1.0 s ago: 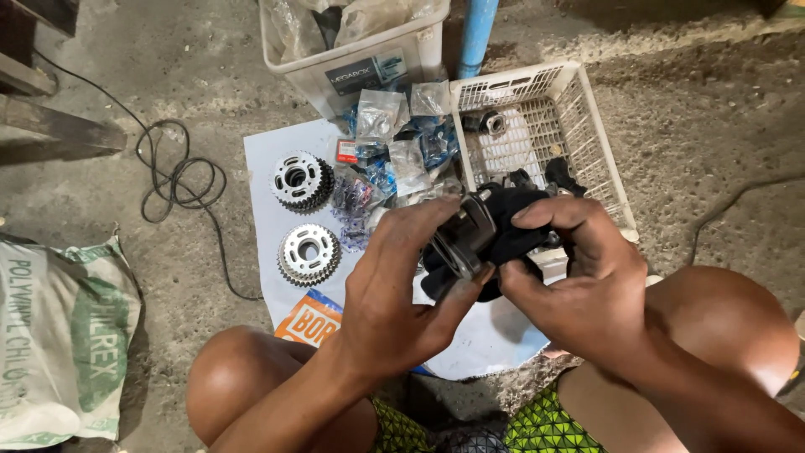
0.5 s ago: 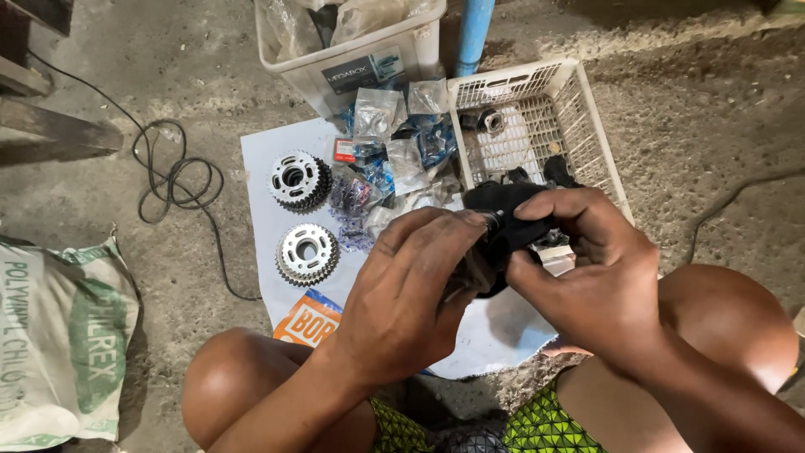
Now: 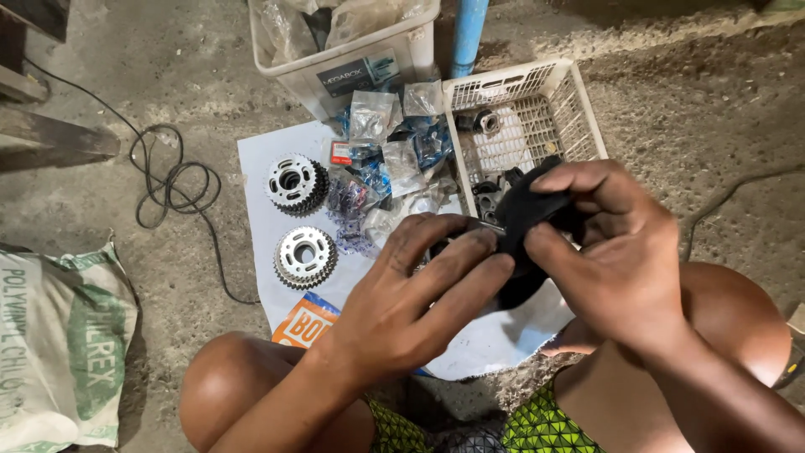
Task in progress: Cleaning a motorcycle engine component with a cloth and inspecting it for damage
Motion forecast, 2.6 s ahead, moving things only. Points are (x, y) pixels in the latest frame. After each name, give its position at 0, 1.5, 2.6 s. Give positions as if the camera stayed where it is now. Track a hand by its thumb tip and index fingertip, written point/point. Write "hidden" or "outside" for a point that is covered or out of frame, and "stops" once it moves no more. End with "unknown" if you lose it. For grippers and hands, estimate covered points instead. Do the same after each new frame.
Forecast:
metal engine component: (468, 239) (446, 248) (459, 269)
black cloth: (528, 226) (521, 243) (510, 252)
left hand: (489, 289)/(506, 255) (473, 298)/(441, 194) (472, 300)/(468, 231)
right hand: (537, 241)/(546, 192) (527, 269)/(533, 215) (514, 271)/(513, 228)

